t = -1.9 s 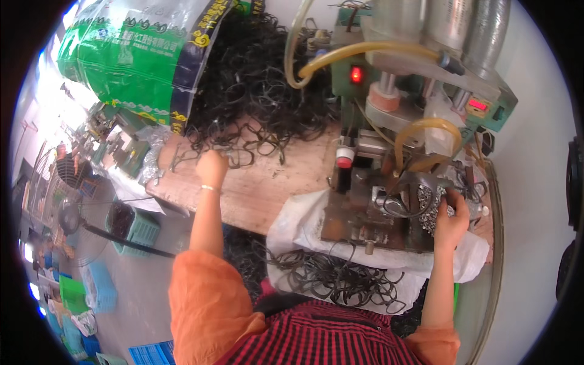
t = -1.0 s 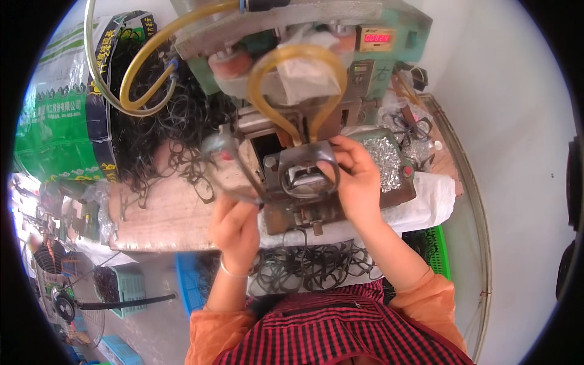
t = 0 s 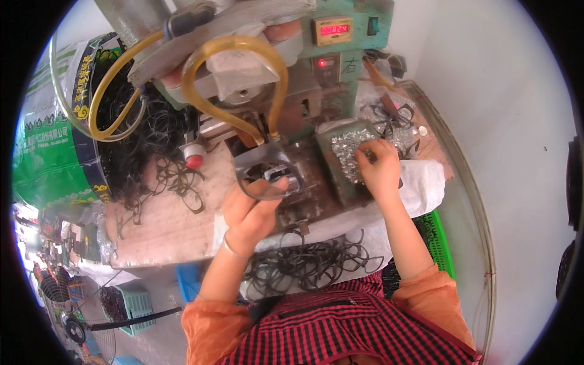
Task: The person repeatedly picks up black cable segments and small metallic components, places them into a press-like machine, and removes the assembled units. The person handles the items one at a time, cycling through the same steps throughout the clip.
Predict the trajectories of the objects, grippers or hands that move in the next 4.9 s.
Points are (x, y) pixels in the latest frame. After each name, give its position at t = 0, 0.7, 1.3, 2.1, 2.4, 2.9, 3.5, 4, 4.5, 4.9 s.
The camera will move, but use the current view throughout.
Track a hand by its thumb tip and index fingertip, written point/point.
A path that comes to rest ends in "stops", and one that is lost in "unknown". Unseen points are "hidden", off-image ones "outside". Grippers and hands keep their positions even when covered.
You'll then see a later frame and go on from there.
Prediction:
black eyeglass frame: (265, 172) (278, 174) (278, 174) hidden hidden hidden hidden hidden hidden hidden
black eyeglass frame: (189, 194) (189, 194) (198, 215) (224, 244) (266, 167) (298, 167) (275, 172) (275, 172) (270, 173) hidden
black eyeglass frame: hidden hidden hidden hidden hidden hidden (184, 173) (204, 187) (171, 169) (197, 222)
left hand: (271, 190)/(278, 185) (158, 187)/(153, 185) (207, 231)/(208, 223) (214, 241)/(207, 237) (268, 189)/(279, 183) (284, 203)/(283, 192) (198, 177)/(187, 173) (202, 197)/(198, 185) (194, 174)/(186, 161) (203, 215)/(205, 211)
right hand: (360, 155)/(364, 152) (374, 158)/(375, 151) (373, 182)/(373, 172) (305, 176)/(304, 150) (357, 165)/(360, 160) (359, 160)/(364, 155) (367, 154)/(367, 148) (342, 161)/(337, 152) (283, 167)/(279, 142) (305, 165)/(298, 140)

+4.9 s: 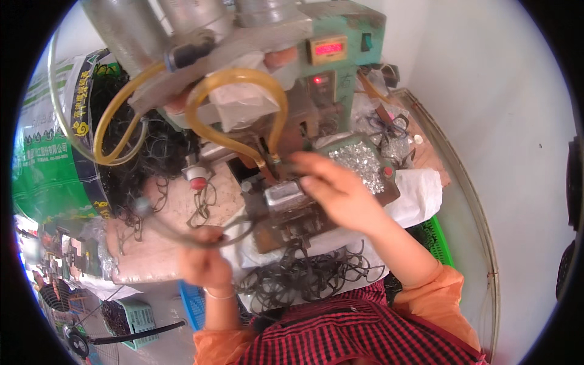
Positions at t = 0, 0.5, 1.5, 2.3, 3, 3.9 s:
black eyeglass frame: (201, 237) (271, 186) (300, 181) (284, 188) hidden hidden
black eyeglass frame: hidden hidden (191, 181) (201, 232) (217, 234) (277, 154)
left hand: (208, 232)/(210, 228) (275, 208)/(284, 201) (194, 189)/(200, 183) (216, 238)/(210, 221) (237, 239)/(241, 235) (245, 271)/(241, 256)
right hand: (307, 182)/(299, 158) (361, 180)/(367, 175) (358, 168)/(359, 161) (302, 184)/(311, 157) (318, 204)/(298, 171) (369, 165)/(371, 159)

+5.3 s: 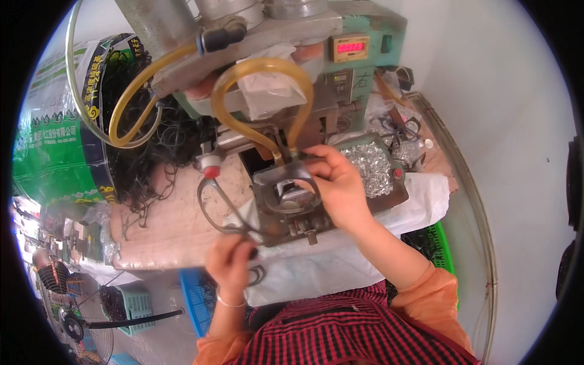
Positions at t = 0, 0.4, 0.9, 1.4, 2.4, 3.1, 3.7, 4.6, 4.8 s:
black eyeglass frame: (228, 217) (200, 284) (287, 185) (289, 188) (289, 188) (288, 187) (328, 270) hidden hidden
black eyeglass frame: hidden hidden hidden hidden (205, 160) (211, 220) (280, 175) (293, 186) (301, 186)
left hand: (243, 240)/(241, 235) (185, 285)/(180, 288) (286, 204)/(291, 202) (260, 221)/(260, 208) (198, 174)/(203, 165) (218, 221)/(219, 210) (280, 197)/(287, 190) (278, 217)/(284, 208) (195, 230)/(190, 223)
right hand: (303, 176)/(308, 150) (337, 231)/(336, 181) (373, 169)/(377, 167) (372, 161)/(374, 161) (332, 181)/(329, 171) (312, 182)/(306, 157) (365, 176)/(368, 170) (359, 163)/(359, 159) (376, 169)/(377, 164)

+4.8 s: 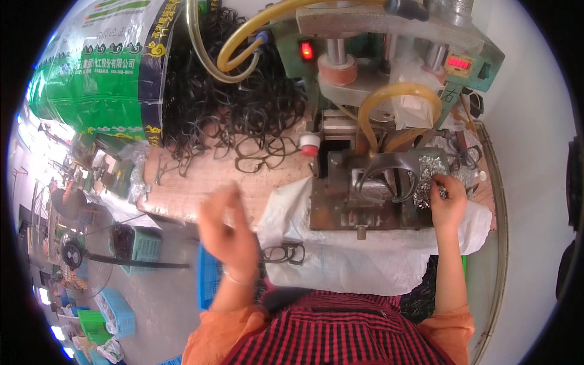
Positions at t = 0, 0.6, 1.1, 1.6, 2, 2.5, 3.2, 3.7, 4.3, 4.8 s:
black eyeglass frame: (388, 178) (388, 178) (366, 176) (356, 242) hidden hidden hidden hidden hidden hidden
black eyeglass frame: (260, 162) (258, 187) (279, 197) (268, 253) (347, 170) (359, 171) (341, 177) (350, 174) (326, 269) (326, 269)
black eyeglass frame: hidden hidden (284, 174) (284, 174) (284, 174) (284, 174) (256, 165) (280, 183) (290, 188) (353, 168)
left hand: (248, 195)/(246, 185) (248, 191)/(246, 193) (286, 204)/(288, 192) (264, 240)/(256, 248) (359, 187)/(368, 188) (349, 193)/(356, 189) (267, 180)/(266, 176) (306, 204)/(309, 207) (317, 210)/(320, 211) (360, 189)/(366, 193)
right hand: (435, 183)/(437, 178) (450, 211)/(451, 204) (377, 170)/(389, 149) (384, 183)/(387, 157) (424, 183)/(429, 179) (431, 177)/(434, 176) (448, 203)/(450, 198) (379, 172)/(389, 154) (406, 184)/(408, 167) (437, 177)/(439, 175)

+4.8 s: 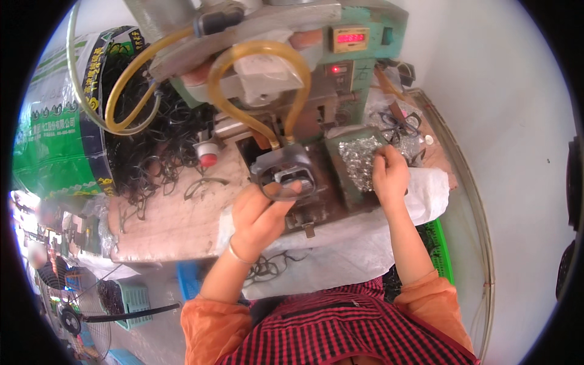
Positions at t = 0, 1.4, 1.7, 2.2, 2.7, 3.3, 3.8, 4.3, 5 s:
black eyeglass frame: (281, 173) (286, 179) (281, 152) (290, 213) (297, 258) stops
black eyeglass frame: (205, 186) (209, 213) (222, 214) (201, 251) (282, 178) (303, 177) (303, 177) (292, 175) (341, 255)
black eyeglass frame: hidden hidden hidden hidden hidden hidden hidden (195, 182) (208, 192)
left hand: (291, 192)/(294, 194) (222, 223)/(221, 203) (203, 224)/(203, 215) (231, 237)/(231, 232) (284, 197)/(289, 198) (197, 182)/(195, 174) (203, 160)/(201, 155) (196, 182)/(202, 185) (216, 202)/(209, 183)
right hand: (378, 158)/(379, 156) (320, 166)/(322, 149) (303, 168)/(309, 145) (372, 177)/(374, 163) (371, 161)/(372, 155) (382, 168)/(382, 161) (395, 180)/(395, 174) (308, 171)/(314, 150) (328, 199)/(325, 164)

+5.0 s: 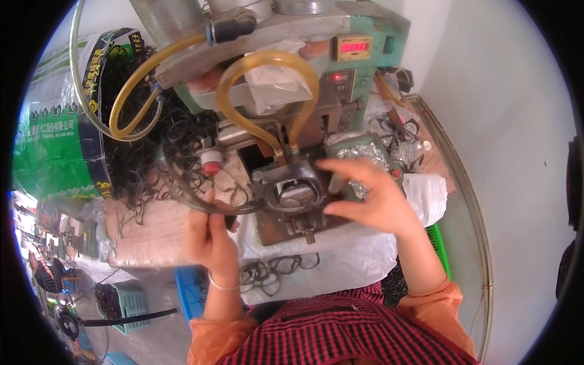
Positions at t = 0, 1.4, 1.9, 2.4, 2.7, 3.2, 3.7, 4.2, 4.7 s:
black eyeglass frame: (205, 199) (311, 177) (311, 177) (289, 178) (294, 227) (292, 263) stops
black eyeglass frame: (235, 194) (235, 194) (206, 192) (221, 205) (119, 304) (176, 201) (186, 197) (177, 173) (276, 178)
left hand: (213, 209)/(207, 190) (198, 198)/(196, 193) (219, 200)/(219, 191) (221, 212)/(220, 211) (129, 304)/(124, 287) (193, 197)/(185, 175) (210, 206)/(200, 185) (203, 176)/(196, 162) (278, 202)/(284, 201)
right hand: (326, 203)/(322, 169) (370, 168)/(371, 164) (393, 188)/(393, 183) (305, 173)/(309, 155) (294, 175)/(298, 152) (362, 172)/(365, 165) (346, 168)/(347, 162) (292, 179)/(296, 154) (370, 191)/(377, 184)

